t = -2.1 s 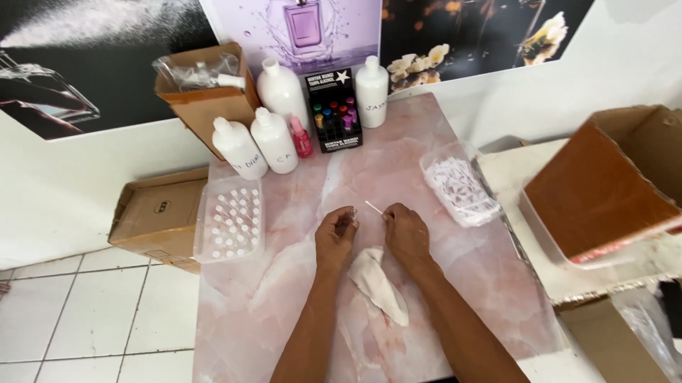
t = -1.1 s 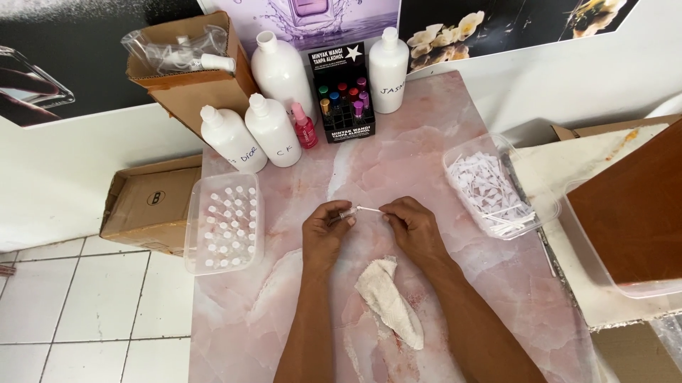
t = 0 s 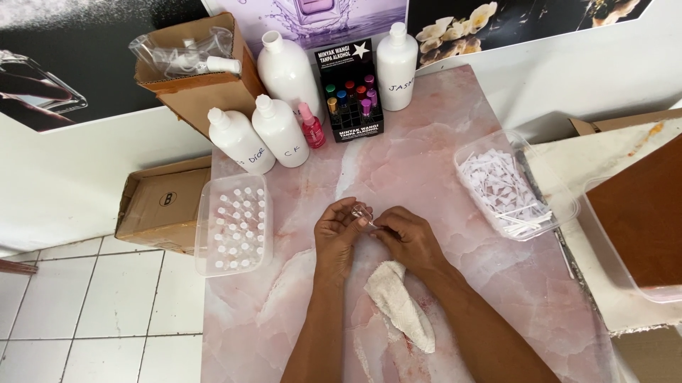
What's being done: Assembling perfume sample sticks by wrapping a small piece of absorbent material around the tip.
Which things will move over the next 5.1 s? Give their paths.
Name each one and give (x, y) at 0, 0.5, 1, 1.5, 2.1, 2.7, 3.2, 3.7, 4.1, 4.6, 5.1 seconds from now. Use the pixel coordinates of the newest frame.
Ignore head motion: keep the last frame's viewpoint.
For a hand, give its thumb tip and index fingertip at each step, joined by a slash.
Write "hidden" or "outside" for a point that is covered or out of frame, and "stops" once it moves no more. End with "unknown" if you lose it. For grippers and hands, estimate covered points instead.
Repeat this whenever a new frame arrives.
left hand: (369, 220)/(355, 199) (375, 222)/(362, 205) (375, 222)/(362, 204) (368, 218)/(358, 201) (365, 218)/(358, 203) (354, 215)/(344, 202) (362, 218)/(358, 200) (363, 221)/(354, 201) (370, 226)/(356, 207) (364, 219)/(355, 203) (362, 217)/(357, 199)
right hand: (373, 231)/(370, 227) (381, 223)/(368, 223) (377, 227)/(371, 225) (377, 222)/(372, 220) (379, 217)/(373, 220) (372, 231)/(368, 229) (379, 221)/(369, 220) (380, 224)/(370, 223) (378, 224)/(368, 223) (378, 224)/(371, 224) (382, 216)/(377, 215)

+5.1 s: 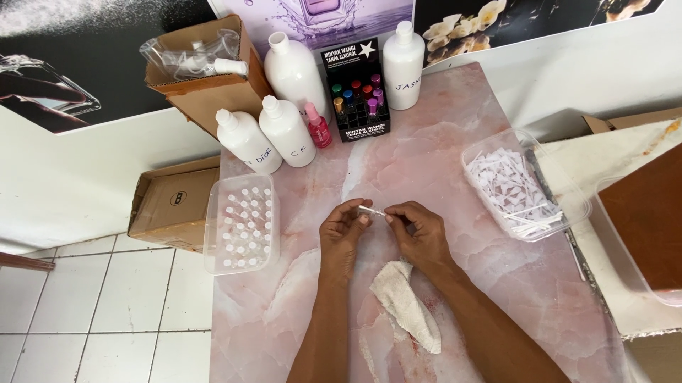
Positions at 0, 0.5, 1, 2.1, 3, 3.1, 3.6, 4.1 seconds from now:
right hand: (387, 216)/(382, 215) (392, 216)/(383, 217) (390, 224)/(383, 223) (379, 226)/(373, 224) stops

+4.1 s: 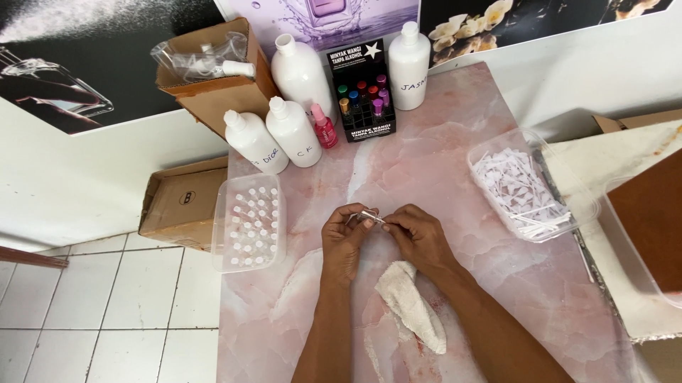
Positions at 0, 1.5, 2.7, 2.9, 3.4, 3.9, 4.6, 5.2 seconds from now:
thin white swab stick: (375, 218) (378, 217) (375, 224) (373, 227) (373, 220) (372, 230) (399, 223) (409, 235)
small clear glass vial: (363, 216) (360, 217) (359, 225) (358, 225) (354, 216) (356, 232) (349, 232) (369, 244)
left hand: (374, 221)/(364, 208) (375, 218)/(367, 207) (367, 212)/(368, 216) (364, 212)/(368, 217) (349, 209)/(355, 206) (366, 234)/(365, 221) (356, 229)/(353, 222) (379, 250)/(367, 240)
right hand: (385, 224)/(379, 224) (390, 217)/(385, 221) (387, 223)/(378, 226) (386, 225)/(378, 228) (386, 227)/(376, 227) (386, 235)/(381, 235) (400, 233)/(397, 231) (397, 238)/(404, 233)

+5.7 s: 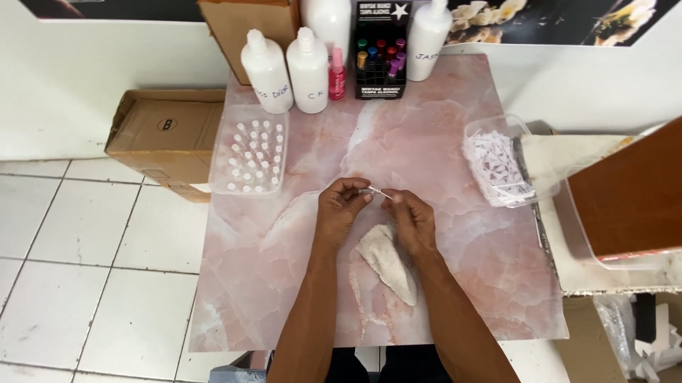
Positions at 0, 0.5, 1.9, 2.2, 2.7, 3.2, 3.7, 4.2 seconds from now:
left hand: (374, 197)/(365, 187) (369, 190)/(363, 178) (374, 192)/(364, 178) (365, 184)/(357, 174) (372, 193)/(362, 174) (371, 196)/(364, 176) (370, 192)/(365, 175) (379, 194)/(367, 180)
right hand: (394, 195)/(382, 192) (390, 201)/(377, 191) (381, 200)/(375, 200) (385, 208)/(373, 193) (392, 193)/(389, 194) (384, 196)/(380, 197) (384, 194)/(378, 192) (390, 190)/(382, 193)

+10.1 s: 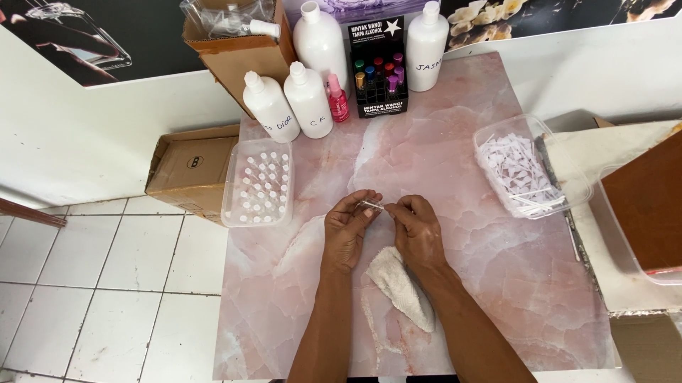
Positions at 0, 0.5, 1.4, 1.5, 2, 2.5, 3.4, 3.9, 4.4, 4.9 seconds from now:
left hand: (375, 212)/(365, 193) (370, 210)/(360, 196) (368, 210)/(358, 195) (368, 211)/(358, 195) (370, 207)/(359, 195) (371, 210)/(363, 194) (365, 207)/(357, 192) (366, 207)/(357, 197) (367, 208)/(360, 192) (361, 203)/(355, 190)
right hand: (397, 209)/(385, 209) (388, 210)/(380, 208) (389, 210)/(380, 209) (389, 210)/(380, 210) (391, 209)/(383, 210) (389, 211)/(384, 210) (384, 211)/(376, 212) (377, 222)/(372, 225) (382, 212)/(375, 212) (382, 212)/(377, 210)

